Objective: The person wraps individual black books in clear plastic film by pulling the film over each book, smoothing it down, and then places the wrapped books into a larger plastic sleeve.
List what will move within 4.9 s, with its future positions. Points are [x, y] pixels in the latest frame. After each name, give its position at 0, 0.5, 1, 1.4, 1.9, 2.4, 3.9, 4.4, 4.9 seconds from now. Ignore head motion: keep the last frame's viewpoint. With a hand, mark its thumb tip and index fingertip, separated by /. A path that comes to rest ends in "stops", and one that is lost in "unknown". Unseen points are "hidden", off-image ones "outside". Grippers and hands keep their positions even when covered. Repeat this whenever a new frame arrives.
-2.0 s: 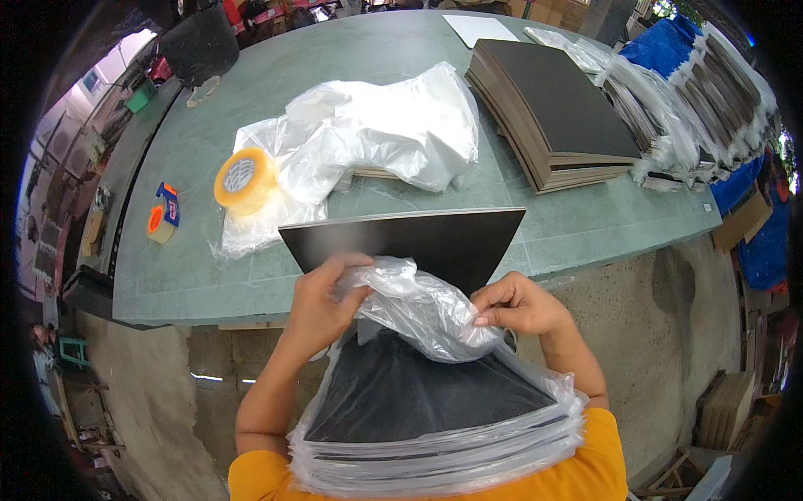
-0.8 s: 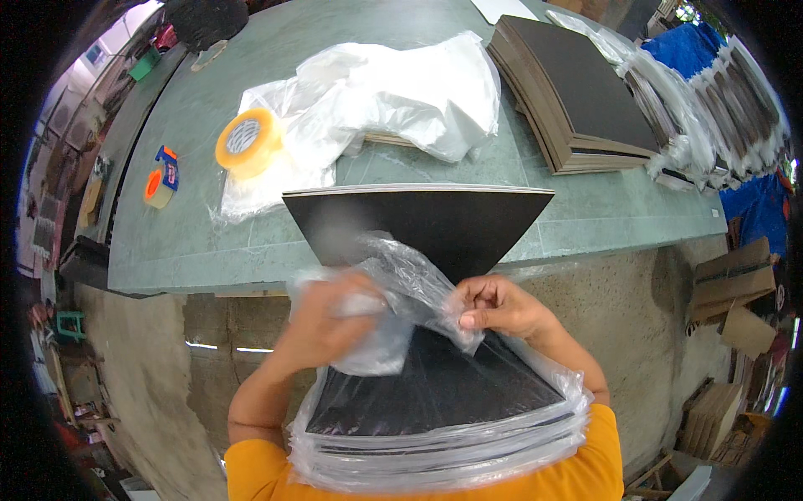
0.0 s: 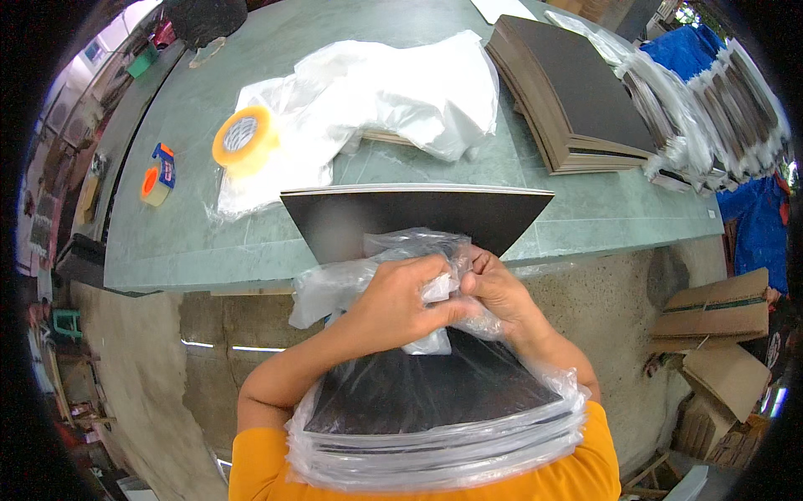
black and white board: [417, 228] [417, 228] [417, 228] [417, 228] [417, 228] [417, 228] [419, 306] [424, 375] [433, 401]
clear plastic bag: [414, 269] [417, 282] [379, 261] [430, 289] [416, 317] [440, 302] [418, 300] [423, 375] [433, 401]
clear plastic bag: hidden hidden hidden hidden hidden [292, 275] [270, 320] [308, 313] [295, 367]
left hand: [467, 302]/[440, 294] [439, 312]/[418, 293] [240, 230]/[230, 218] [433, 339]/[423, 328] [369, 413]/[376, 396] [363, 366]/[365, 356] [336, 295]/[335, 291] [353, 324]/[351, 314] [335, 330]/[333, 319]
right hand: [451, 267]/[454, 262] [456, 294]/[456, 289] [502, 281]/[500, 292] [474, 292]/[468, 273] [449, 352]/[459, 343] [499, 286]/[481, 266] [473, 292]/[472, 289] [463, 313]/[466, 307] [498, 308]/[493, 306]

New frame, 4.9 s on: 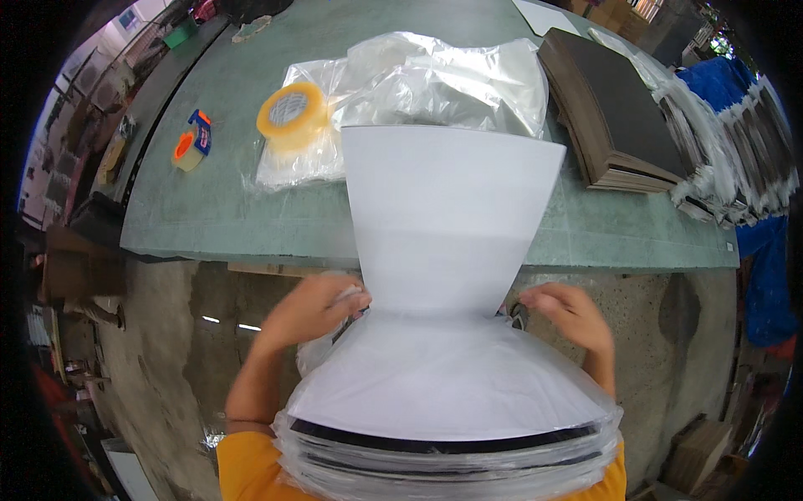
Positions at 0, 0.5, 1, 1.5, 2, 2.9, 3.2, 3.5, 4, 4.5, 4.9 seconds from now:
clear plastic bag: hidden hidden [447, 260] [463, 258] [491, 255] [480, 275] [454, 250] [540, 242] [560, 241] [470, 261] [437, 310]
clear plastic bag: [320, 344] [352, 303] hidden hidden hidden hidden hidden hidden hidden hidden hidden
left hand: [369, 311]/[366, 300] [472, 298]/[469, 284] [439, 218]/[436, 171] [446, 240]/[449, 197] [481, 254]/[487, 223] [457, 263]/[447, 261] [461, 255]/[453, 222] [513, 260]/[510, 245] [459, 183]/[462, 195] [448, 170]/[464, 195] [404, 258]/[425, 251]
right hand: [538, 308]/[527, 308] [451, 350]/[448, 326] [481, 347]/[474, 314] [519, 310]/[523, 280] [509, 250]/[503, 251] [562, 242]/[539, 269] [523, 292]/[521, 289] [495, 287]/[527, 187] [541, 232]/[543, 226] [502, 339]/[485, 314] [489, 357]/[489, 347]

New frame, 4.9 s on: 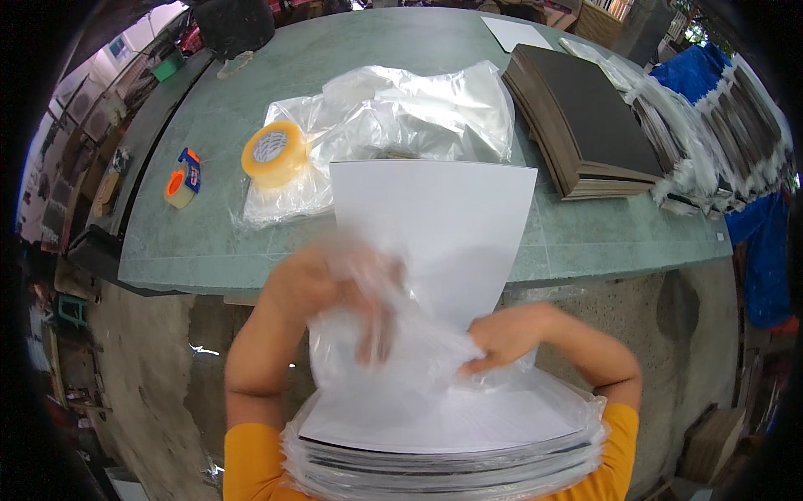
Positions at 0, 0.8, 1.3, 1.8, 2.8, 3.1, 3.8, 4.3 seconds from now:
black and white board: [435, 235] [435, 235] [435, 235] [416, 261] [425, 381] [439, 393] stops
clear plastic bag: [408, 332] [439, 320] [461, 259] [411, 222] [430, 385] [443, 400] [439, 391] [439, 391]
clear plastic bag: hidden hidden [279, 270] [289, 298] [306, 329] [299, 334] hidden hidden
left hand: [363, 289]/[382, 281] [365, 310]/[361, 302] [343, 319]/[333, 306] [292, 230]/[321, 182] [363, 436]/[387, 431] [411, 334]/[411, 331] [417, 287]/[407, 218] [398, 256]/[394, 216]
right hand: [466, 373]/[467, 363] [525, 351]/[521, 347] [559, 194]/[562, 175] [570, 240]/[547, 196] [535, 388]/[497, 397] [453, 350]/[451, 346] [468, 309]/[464, 252] [466, 277]/[470, 286]

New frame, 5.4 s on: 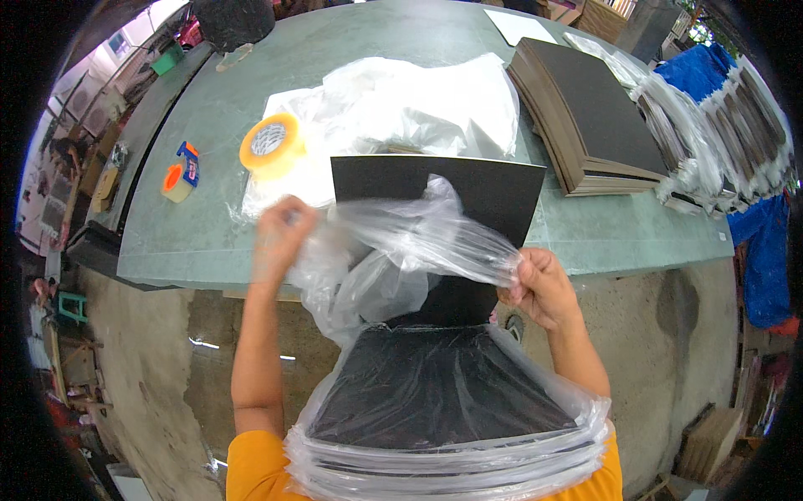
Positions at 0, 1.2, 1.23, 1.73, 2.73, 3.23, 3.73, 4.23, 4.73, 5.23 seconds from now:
black and white board: [439, 232] [439, 232] [439, 232] [439, 232] [431, 276] [435, 275] [439, 307] [449, 361] [450, 390] [450, 390]
clear plastic bag: [414, 244] [436, 292] [431, 291] [425, 283] [445, 248] [447, 254] [439, 310] [449, 361] [450, 390] [450, 390]
clear plastic bag: hidden [292, 281] [288, 280] [271, 269] [305, 324] [322, 332] [302, 334] [299, 304] [349, 309] [417, 292]
left hand: [313, 214]/[309, 215] [355, 319]/[350, 308] [350, 313]/[346, 303] [340, 313]/[334, 308] [304, 249]/[333, 197] [308, 265]/[331, 221] [332, 322]/[349, 315] [353, 373]/[375, 367] [465, 268]/[463, 266] [421, 252]/[414, 202]
right hand: [522, 268]/[509, 278] [503, 341]/[511, 318] [496, 344]/[504, 322] [507, 316]/[516, 306] [593, 262]/[575, 216] [590, 265]/[577, 231] [514, 327]/[505, 320] [576, 350]/[533, 347] [433, 324]/[437, 309] [484, 307]/[485, 289]

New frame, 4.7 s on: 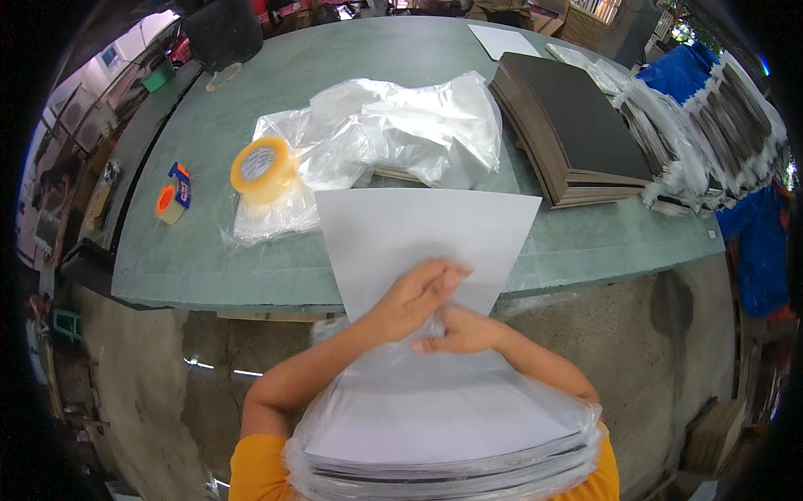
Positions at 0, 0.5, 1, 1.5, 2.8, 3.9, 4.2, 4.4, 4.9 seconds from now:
black and white board: [427, 253] [427, 253] [427, 253] [427, 253] [427, 253] [427, 253] [427, 253] [412, 265] [434, 336]
clear plastic bag: [339, 332] [403, 313] [417, 294] [406, 309] [417, 301] [429, 308] [442, 257] [393, 227] [434, 339]
left hand: [449, 287]/[448, 285] [405, 274]/[396, 225] [401, 304]/[399, 258] [381, 284]/[375, 272] [444, 345]/[446, 321] [347, 333]/[351, 322] [319, 301]/[312, 297] [267, 209]/[277, 177] [296, 318]/[314, 310]
right hand: [422, 342]/[426, 326] [471, 323]/[472, 305] [468, 276]/[453, 268] [468, 285]/[468, 291] [499, 303]/[495, 279] [503, 328]/[500, 322] [554, 233]/[554, 207] [525, 248]/[506, 215] [548, 324]/[534, 311]

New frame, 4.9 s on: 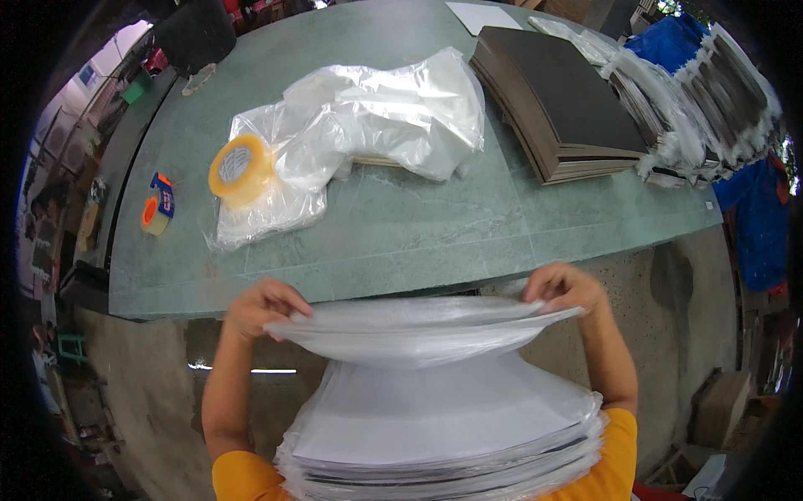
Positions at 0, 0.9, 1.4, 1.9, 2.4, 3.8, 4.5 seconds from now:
stack of plastic-wrapped black boards: [442, 473] [442, 473] [437, 409] [504, 235] hidden [652, 75] [661, 89]
black and white board: [427, 328] [435, 401] [436, 375] hidden hidden hidden hidden
clear plastic bag: [427, 332] [433, 400] [433, 373] hidden hidden hidden hidden
left hand: [284, 320]/[302, 310] [351, 330]/[349, 329] [336, 385]/[349, 346] [306, 236]/[271, 188] [310, 12]/[276, 0] [570, 73]/[546, 53] [487, 125]/[479, 125]
right hand: [545, 309]/[530, 296] [481, 314]/[478, 315] [538, 348]/[519, 305] [563, 223]/[588, 168] [614, 24]/[633, 11] [667, 176]/[648, 159] [689, 115]/[684, 120]

